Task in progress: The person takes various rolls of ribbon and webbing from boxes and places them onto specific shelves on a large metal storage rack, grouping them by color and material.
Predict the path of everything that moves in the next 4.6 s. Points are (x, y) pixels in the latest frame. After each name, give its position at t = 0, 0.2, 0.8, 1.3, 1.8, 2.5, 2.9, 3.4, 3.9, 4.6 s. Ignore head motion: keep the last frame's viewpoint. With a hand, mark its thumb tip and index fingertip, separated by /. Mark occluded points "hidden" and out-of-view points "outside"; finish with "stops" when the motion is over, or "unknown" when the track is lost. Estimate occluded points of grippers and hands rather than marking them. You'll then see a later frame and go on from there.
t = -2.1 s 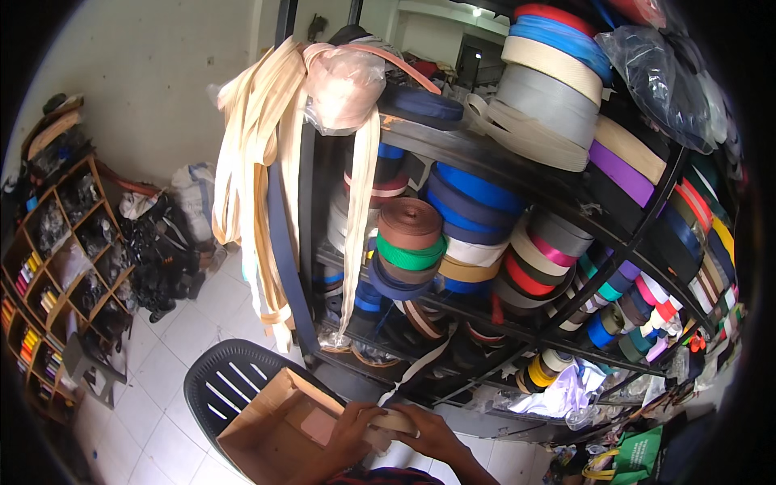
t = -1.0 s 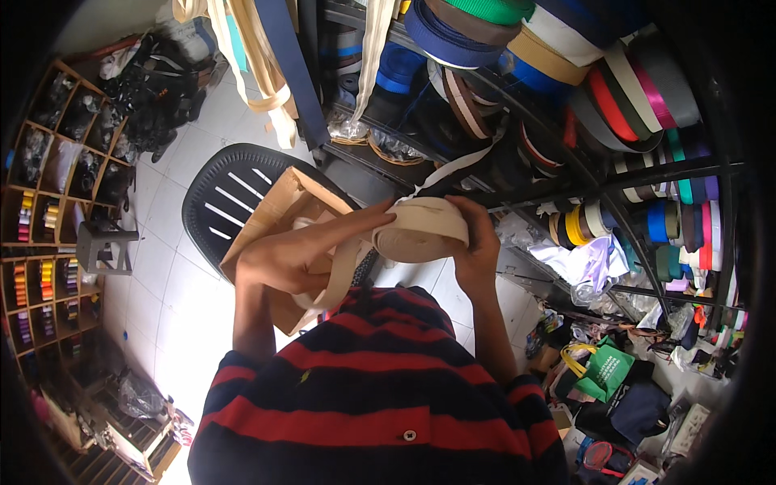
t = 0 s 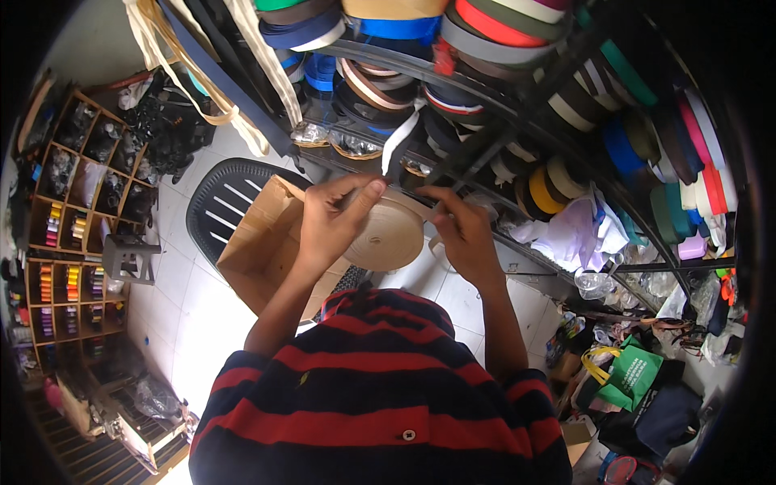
large cream webbing roll: (386, 232) (425, 246) (458, 244) (487, 216) (454, 186) (291, 122) (232, 108) (197, 85) (186, 76) outside
left hand: (378, 185)/(381, 181) (415, 201)/(410, 191) (445, 199)/(438, 187) (424, 161)/(431, 162) (387, 133)/(393, 125) (263, 97)/(285, 87) (213, 73)/(240, 66) (228, 50)/(238, 35) (218, 42)/(243, 16) outside
right hand: (423, 222)/(425, 194) (420, 255)/(433, 212) (454, 243)/(458, 210) (475, 216)/(508, 166) (458, 200)/(473, 162) (351, 120)/(374, 69) (303, 98)/(326, 51) (306, 58)/(312, 14) (310, 35)/(298, 9) unknown

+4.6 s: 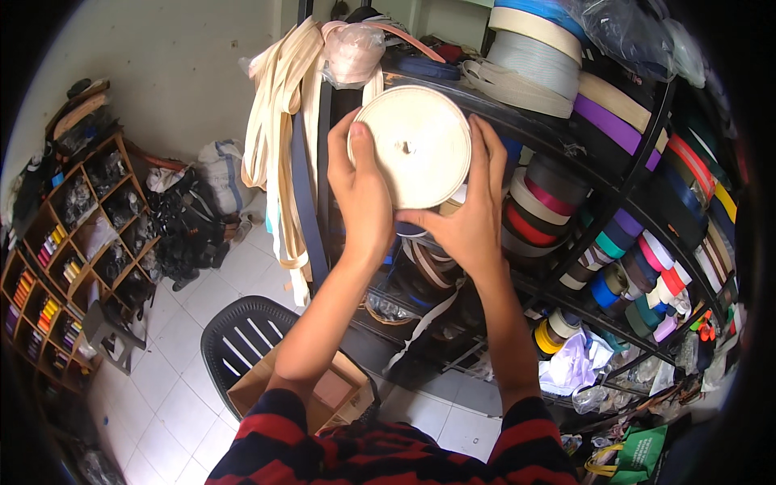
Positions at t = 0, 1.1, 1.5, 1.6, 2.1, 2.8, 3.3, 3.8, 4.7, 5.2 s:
large cream webbing roll: (409, 147) (414, 51) (417, 52) (416, 52) (426, 52) stops
left hand: (357, 126)/(367, 117) (340, 161)/(386, 170) (373, 186)/(403, 198) (376, 189)/(403, 196) (490, 185)/(492, 181) outside outside unknown
right hand: (401, 212)/(479, 117) (412, 43)/(455, 47) (417, 46)/(457, 43) (420, 45)/(456, 43) (540, 179)/(557, 155) outside outside unknown

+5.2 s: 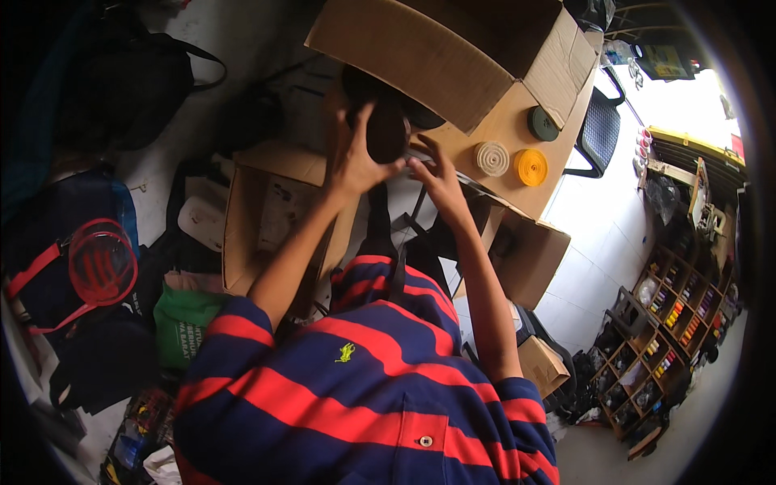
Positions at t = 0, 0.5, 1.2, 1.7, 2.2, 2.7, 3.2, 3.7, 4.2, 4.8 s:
glossy dark maroon ribbon roll: (386, 131) (407, 193) (439, 237) (457, 282) (488, 407) (490, 420) (517, 449) (510, 483) outside outside
dark brown webbing roll: (361, 82) (369, 86) (368, 105) (369, 113) stops
left hand: (399, 162)/(371, 101) (380, 106)/(358, 71) (372, 116)/(371, 65) (384, 142)/(377, 130) (487, 392)/(494, 374) (490, 412)/(493, 397) (520, 442)/(520, 435) (514, 481)/(523, 476) outside outside
right hand: (409, 161)/(418, 142) (419, 198)/(435, 166) (435, 240)/(456, 215) (445, 274)/(472, 255) (475, 399)/(489, 386) (483, 415)/(484, 412) (513, 434)/(504, 458) (508, 479)/(499, 483) outside outside

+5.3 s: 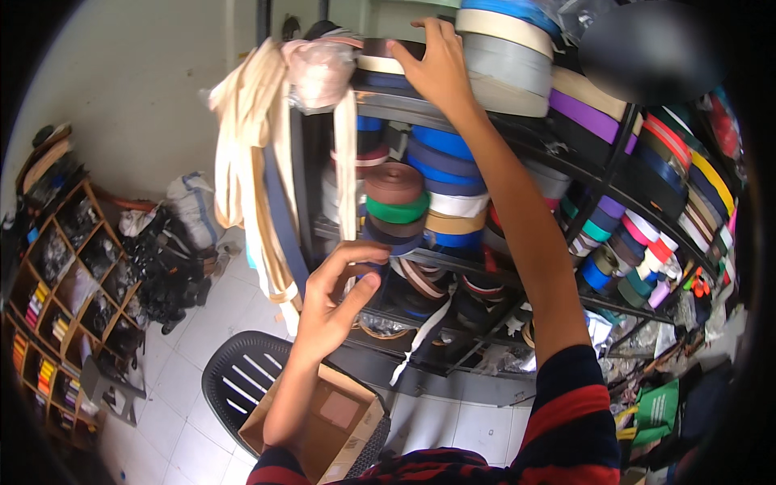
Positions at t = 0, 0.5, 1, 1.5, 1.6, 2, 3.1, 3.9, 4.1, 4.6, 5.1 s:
left hand: (376, 276)/(383, 254) (480, 399)/(485, 398) (581, 470)/(572, 477) outside outside outside unknown
right hand: (391, 45)/(418, 24) (562, 385)/(564, 379) outside outside outside outside unknown

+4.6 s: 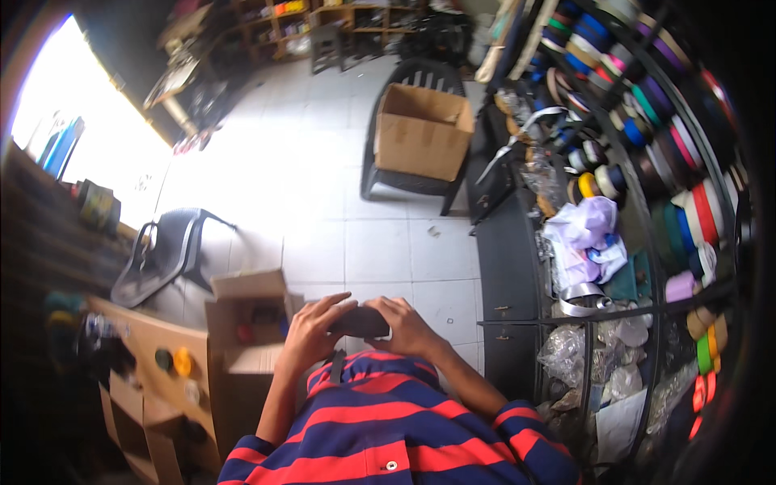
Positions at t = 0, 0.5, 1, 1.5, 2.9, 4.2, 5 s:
dark brown webbing roll: (359, 323) (422, 253) (416, 127) (424, 102) (484, 79) (489, 41) (483, 39)
left hand: (345, 331)/(354, 302) (392, 253)/(419, 232) (365, 217)/(380, 168) (408, 128)/(409, 106) (446, 70)/(456, 63) (488, 46)/(494, 49) (487, 42)/(489, 44)
right hand: (370, 343)/(365, 306) (427, 247)/(402, 249) (413, 165)/(430, 137) (419, 140)/(431, 127) (482, 92)/(492, 103) (479, 69)/(505, 78) (489, 90)/(505, 89)

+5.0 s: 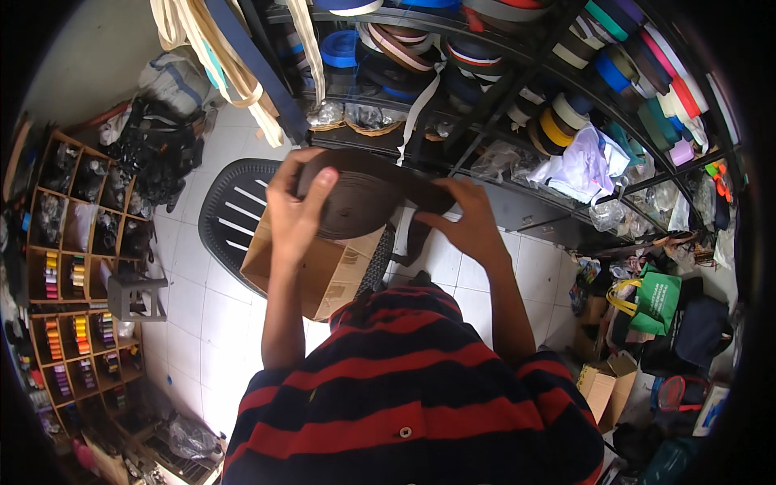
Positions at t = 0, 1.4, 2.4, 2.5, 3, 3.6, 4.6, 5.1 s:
dark brown webbing roll: (349, 194) (519, 227) (615, 269) (631, 260) (631, 266) (614, 278) (598, 303) (558, 272)
left hand: (340, 173)/(330, 161) (545, 211)/(513, 175) (632, 271)/(635, 239) (652, 252)/(648, 226) (649, 263)/(644, 237) (629, 263)/(620, 241) (612, 293)/(609, 273) (557, 252)/(553, 231)
right hand: (427, 218)/(436, 186) (507, 256)/(526, 206) (606, 275)/(625, 242) (628, 269)/(641, 240) (627, 274)/(643, 248) (614, 283)/(629, 259) (599, 310)/(618, 276) (565, 279)/(587, 241)

